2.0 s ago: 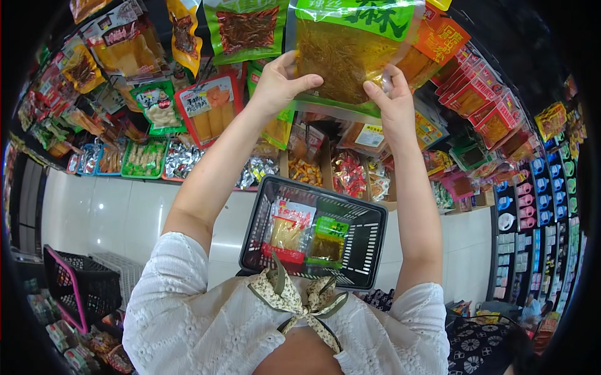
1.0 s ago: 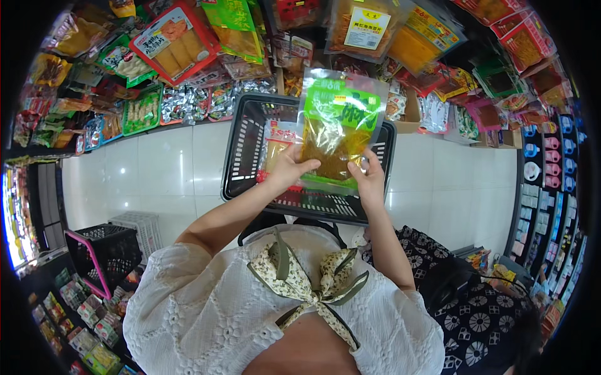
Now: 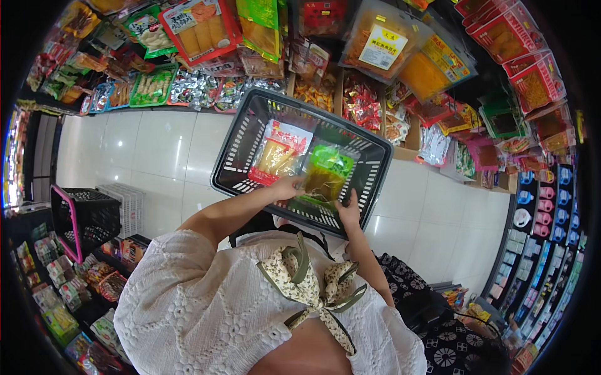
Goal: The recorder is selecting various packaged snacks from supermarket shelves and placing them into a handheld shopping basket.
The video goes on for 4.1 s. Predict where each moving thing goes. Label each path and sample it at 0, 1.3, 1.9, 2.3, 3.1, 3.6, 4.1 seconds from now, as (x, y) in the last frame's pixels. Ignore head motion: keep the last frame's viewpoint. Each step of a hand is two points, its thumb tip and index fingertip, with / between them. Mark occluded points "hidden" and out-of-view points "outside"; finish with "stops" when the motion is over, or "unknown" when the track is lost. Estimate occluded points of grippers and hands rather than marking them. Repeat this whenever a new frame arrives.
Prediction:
black shopping basket: (302, 163) (302, 161) (303, 160) (304, 160) (305, 152) (311, 143) (313, 145)
green snack pouch: (327, 173) (332, 159) stops
left hand: (305, 194)/(302, 181) (262, 209)/(263, 194) (268, 208)/(270, 193) (270, 213)/(273, 198) (264, 201)/(271, 188) (285, 199)/(284, 178) (355, 50)/(342, 34)
right hand: (336, 202)/(353, 189) (355, 215)/(365, 196) (362, 207)/(368, 183) (364, 208)/(370, 183) (365, 188)/(377, 163) (376, 171)/(390, 146) (395, 66)/(407, 60)

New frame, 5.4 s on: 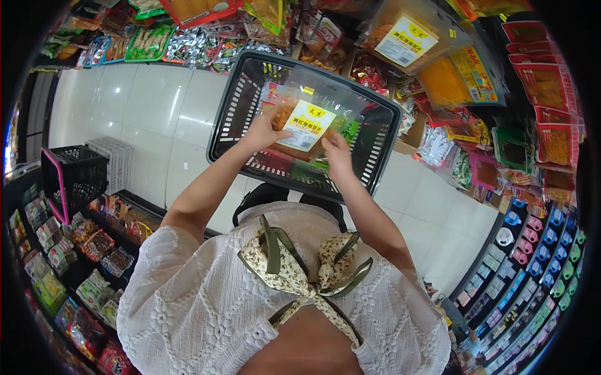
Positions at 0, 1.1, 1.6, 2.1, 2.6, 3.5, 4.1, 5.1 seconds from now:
clear tofu slice pouch with yellow label: (308, 120) (290, 121) (290, 121) (290, 121) hidden hidden hidden hidden
clear tofu slice pouch with yellow label: (407, 39) (407, 39) (408, 50) (380, 86) (276, 120) (296, 124) hidden hidden
clear tofu slice pouch with yellow label: hidden hidden hidden (414, 27) (414, 27) (409, 48) (360, 95) (308, 121)
left hand: (290, 135)/(286, 112) (365, 48)/(351, 20) (383, 54)/(374, 38) (345, 103)/(345, 86) (258, 123)/(240, 105) (378, 44)/(368, 30) (327, 104)/(329, 92) (375, 31)/(360, 6)
right hand: (321, 139)/(326, 131) (413, 71)/(436, 68) (417, 75)/(422, 65) (392, 118)/(394, 102) (309, 140)/(330, 120) (419, 66)/(419, 62) (380, 115)/(375, 106) (428, 42)/(447, 39)

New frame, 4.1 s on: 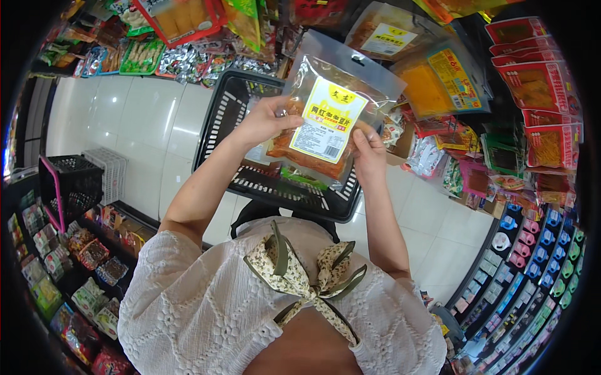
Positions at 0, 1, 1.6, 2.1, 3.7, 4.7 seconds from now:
clear tofu slice pouch with yellow label: (329, 114) (277, 142) (277, 142) hidden hidden hidden
clear tofu slice pouch with yellow label: (389, 36) (390, 38) (371, 98) (264, 127) (258, 141) (258, 141)
orange tofu roll packet: outside outside outside outside hidden (335, 148)
left hand: (302, 123)/(305, 110) (354, 45)/(340, 20) (330, 117)/(332, 107) (240, 136)/(226, 116) outside (301, 159)/(300, 141)
right hand: (357, 132)/(352, 122) (408, 54)/(430, 49) (377, 125)/(375, 110) (294, 149)/(321, 133) (509, 30)/(508, 12) (339, 175)/(353, 159)

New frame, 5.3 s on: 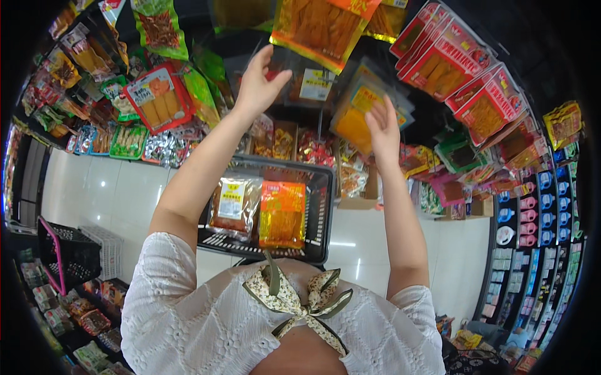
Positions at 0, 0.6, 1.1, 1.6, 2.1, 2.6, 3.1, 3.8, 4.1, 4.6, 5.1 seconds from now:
orange tofu roll packet: (321, 23) (334, 15) (332, 82) (323, 117) (291, 207) (282, 216) stops
red spicy strip packet: (443, 66) (443, 66) (443, 66) (443, 66) (443, 66) (443, 66) (443, 66) (443, 66) (443, 66) (456, 89) (304, 175)
left hand: (288, 74)/(269, 48) (304, 43)/(307, 34) (296, 126)/(297, 111) (288, 160)/(290, 146) (270, 215)/(258, 194) (257, 210)/(246, 196) (263, 178)/(252, 162) (387, 104)/(375, 75) (415, 68)/(398, 42) (442, 99)/(431, 77) (285, 197)/(284, 186)
right hand: (366, 116)/(386, 99) (361, 49)/(363, 39) (344, 137)/(350, 120) (332, 171)/(338, 155) (313, 225)/(337, 213) (315, 224)/(338, 207) (325, 202)/(351, 188) (444, 139)/(454, 127) (457, 104)/(464, 91) (469, 113)/(466, 102) (328, 200)/(323, 191)

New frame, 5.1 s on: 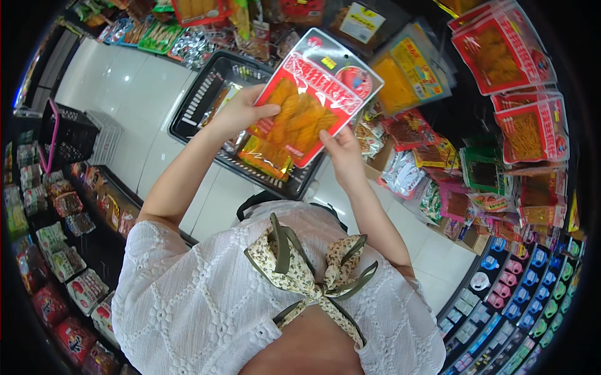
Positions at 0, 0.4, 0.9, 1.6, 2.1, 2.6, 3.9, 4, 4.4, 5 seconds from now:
red spicy strip packet: (310, 101) (288, 128) (285, 143) (285, 143) (285, 143) hidden hidden hidden hidden hidden
red spicy strip packet: (502, 52) (502, 52) (502, 52) (505, 51) (479, 85) (282, 144) (288, 147) (288, 147) (288, 147) hidden
red spicy strip packet: hidden hidden hidden hidden hidden (489, 51) (496, 64) (494, 67) (498, 60) (293, 142)
left hand: (277, 110)/(281, 101) (256, 140)/(258, 124) (271, 127)/(260, 109) (474, 49)/(464, 24) (447, 74)/(448, 59) (263, 147)/(264, 141) (480, 63)/(477, 52) (480, 67)/(478, 56) (444, 57)/(443, 51) (262, 166)/(262, 160)
right hand: (322, 132)/(321, 122) (293, 153)/(300, 139) (344, 152)/(365, 139) (497, 81)/(513, 83) (471, 117)/(479, 102) (294, 158)/(297, 149) (509, 92)/(510, 80) (508, 98)/(510, 85) (506, 107)/(508, 92) (308, 165)/(310, 151)

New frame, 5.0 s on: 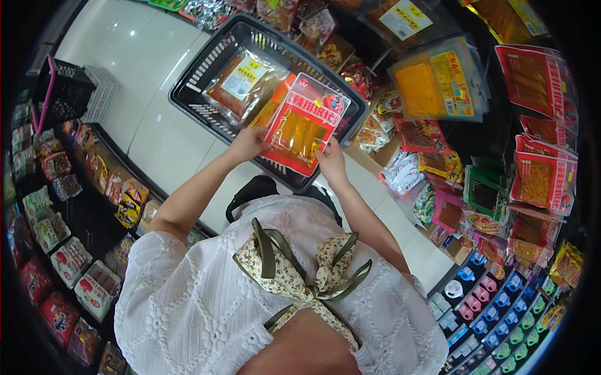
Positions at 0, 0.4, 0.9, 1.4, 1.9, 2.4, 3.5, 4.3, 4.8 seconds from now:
red spicy strip packet: (304, 125) (298, 130) (295, 135) (295, 135) (295, 135) hidden hidden hidden hidden
red spicy strip packet: (535, 82) (535, 82) (535, 82) (540, 85) (550, 146) (350, 114) (305, 139) stops
red shredded spicy snack packet: (543, 183) (543, 183) (543, 183) (543, 183) (543, 183) (543, 183) (543, 183) (544, 191) (503, 134)
left hand: (268, 146)/(268, 139) (266, 147)/(263, 140) (338, 109)/(340, 79) (509, 74)/(510, 50) (520, 128)/(524, 120) (314, 131)/(323, 117) (347, 132)/(366, 104) (533, 188)/(540, 178) (472, 137)/(482, 120)
right hand: (317, 152)/(321, 137) (301, 161)/(315, 143) (466, 134)/(477, 122) (527, 102)/(535, 108) (536, 168)/(542, 158) (362, 145)/(363, 133) (428, 148)/(441, 132) (533, 220)/(540, 217) (490, 175)/(501, 167)

